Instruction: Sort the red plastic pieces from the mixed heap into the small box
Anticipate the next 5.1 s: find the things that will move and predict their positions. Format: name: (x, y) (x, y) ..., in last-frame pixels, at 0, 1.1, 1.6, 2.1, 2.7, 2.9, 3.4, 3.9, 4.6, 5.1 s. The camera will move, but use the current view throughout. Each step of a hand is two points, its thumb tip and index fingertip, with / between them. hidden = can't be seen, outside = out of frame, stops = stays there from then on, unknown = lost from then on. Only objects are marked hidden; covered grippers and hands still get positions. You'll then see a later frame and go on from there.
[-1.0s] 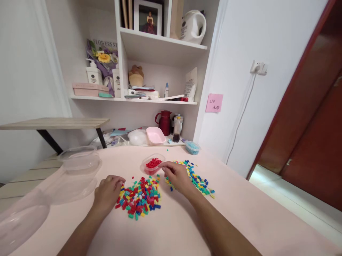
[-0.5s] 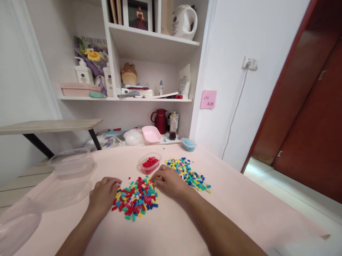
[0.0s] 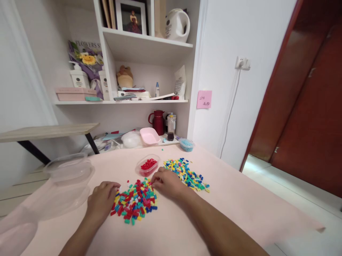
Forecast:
small red plastic piece: hidden (155, 187) (155, 187) (155, 187) (155, 187) (156, 187) (149, 157) hidden hidden hidden
left hand: (113, 187)/(119, 189) (116, 191)/(121, 189) (115, 190)/(120, 189) (115, 191)/(121, 190) (115, 191)/(121, 190) (115, 191)/(121, 189) (113, 192)/(121, 190) (112, 189)/(119, 190) (109, 182)/(114, 184) (110, 182)/(114, 184)
right hand: (155, 184)/(153, 183) (160, 181)/(154, 181) (155, 182)/(149, 182) (158, 183)/(156, 183) (156, 182)/(151, 184) (157, 183)/(152, 185) (151, 157)/(148, 158) (156, 167)/(152, 170) (162, 177)/(158, 175) (160, 189)/(156, 189)

